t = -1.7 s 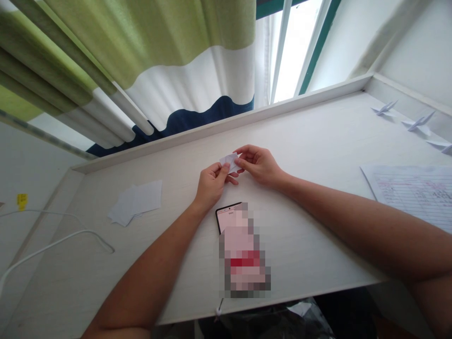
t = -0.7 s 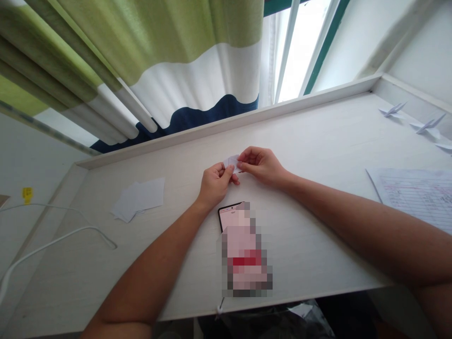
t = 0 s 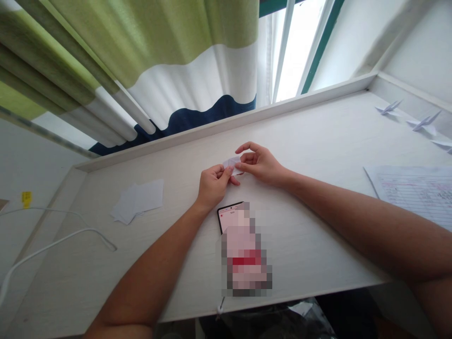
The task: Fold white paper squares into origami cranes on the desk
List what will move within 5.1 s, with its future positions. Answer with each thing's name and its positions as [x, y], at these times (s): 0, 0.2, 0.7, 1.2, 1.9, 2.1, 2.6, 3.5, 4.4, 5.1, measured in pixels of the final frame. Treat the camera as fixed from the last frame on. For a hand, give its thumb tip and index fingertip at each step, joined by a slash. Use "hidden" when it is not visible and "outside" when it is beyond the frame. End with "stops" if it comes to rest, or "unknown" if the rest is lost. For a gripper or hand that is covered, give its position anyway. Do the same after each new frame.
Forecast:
left hand: [237, 164]/[233, 177] [228, 157]/[236, 172] [237, 162]/[237, 168] [239, 166]/[239, 168] [237, 166]/[236, 172] [234, 166]/[235, 171] [239, 167]/[238, 171] [225, 161]/[232, 173] [231, 167]/[230, 179] [238, 166]/[236, 173]
right hand: [234, 167]/[237, 155] [234, 166]/[236, 155] [234, 164]/[237, 155] [234, 164]/[237, 155] [233, 171]/[233, 157] [234, 169]/[231, 155] [235, 169]/[231, 153] [236, 159]/[239, 159] [233, 162]/[236, 162] [233, 162]/[234, 164]

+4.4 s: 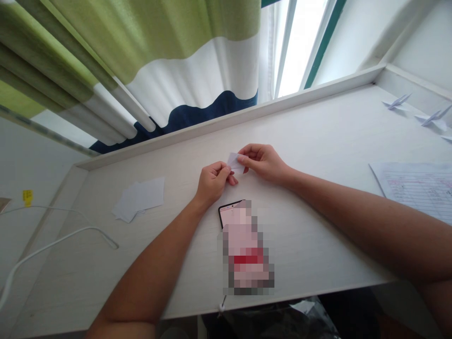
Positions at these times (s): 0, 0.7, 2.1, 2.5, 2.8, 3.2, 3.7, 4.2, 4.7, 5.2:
left hand: [232, 165]/[232, 177] [239, 163]/[238, 170] [229, 161]/[222, 155] [232, 164]/[226, 154] [236, 165]/[230, 157] [239, 164]/[228, 160] [240, 165]/[238, 167] [241, 164]/[239, 167] [244, 165]/[241, 169] [240, 164]/[236, 163]
right hand: [235, 159]/[237, 159] [235, 160]/[235, 161] [234, 168]/[231, 170] [237, 161]/[239, 162] [236, 160]/[240, 161] [238, 161]/[242, 157] [236, 159]/[244, 147] [235, 156]/[240, 164] [235, 157]/[238, 162] [234, 162]/[237, 168]

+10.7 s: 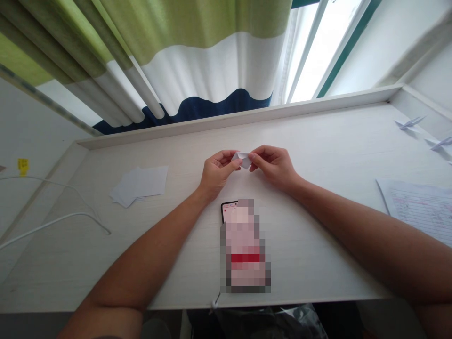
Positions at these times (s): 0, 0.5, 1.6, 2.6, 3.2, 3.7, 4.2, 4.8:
left hand: [245, 161]/[239, 154] [241, 155]/[239, 158] [242, 169]/[241, 162] [244, 166]/[245, 165] [244, 172]/[244, 164] [244, 171]/[244, 163] [241, 161]/[242, 161] [244, 163]/[244, 166]
right hand: [247, 156]/[249, 161] [249, 160]/[242, 157] [241, 172]/[238, 175] [239, 171]/[245, 172] [242, 170]/[242, 169] [243, 168]/[242, 168] [243, 167]/[236, 165] [244, 165]/[240, 167]

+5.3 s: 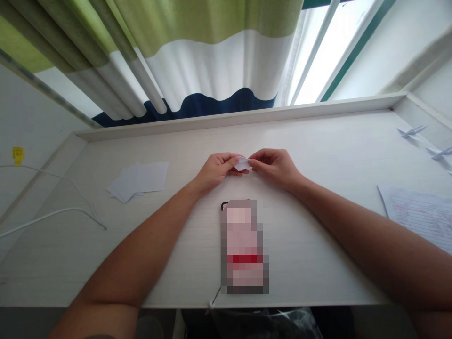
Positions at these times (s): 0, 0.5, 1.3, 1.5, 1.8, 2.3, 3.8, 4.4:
small folded white origami paper: [242, 164] [241, 165] [247, 156] stops
left hand: [245, 159]/[247, 160] [250, 164]/[249, 161] [249, 157]/[245, 163] [250, 158]/[245, 164] [250, 157]/[244, 163] [252, 160]/[245, 162] [256, 169]/[244, 162] [256, 172]/[247, 163]
right hand: [248, 162]/[248, 164] [248, 164]/[250, 169] [248, 161]/[253, 160] [247, 164]/[249, 149] [247, 162]/[250, 153] [246, 159]/[249, 159] [248, 157]/[259, 156] [247, 159]/[262, 155]

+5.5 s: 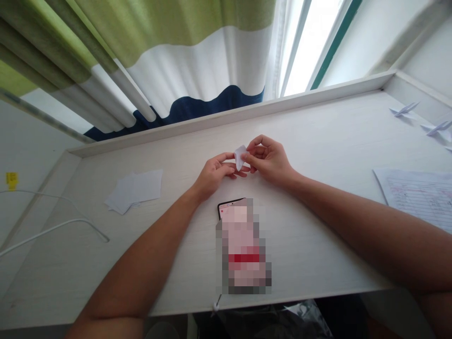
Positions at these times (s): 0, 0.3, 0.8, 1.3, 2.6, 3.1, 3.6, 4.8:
left hand: [240, 167]/[239, 159] [242, 163]/[241, 158] [244, 161]/[240, 157] [244, 159]/[240, 154] [243, 158]/[244, 157] [249, 164]/[244, 159] [244, 160]/[245, 158] [247, 158]/[242, 167]

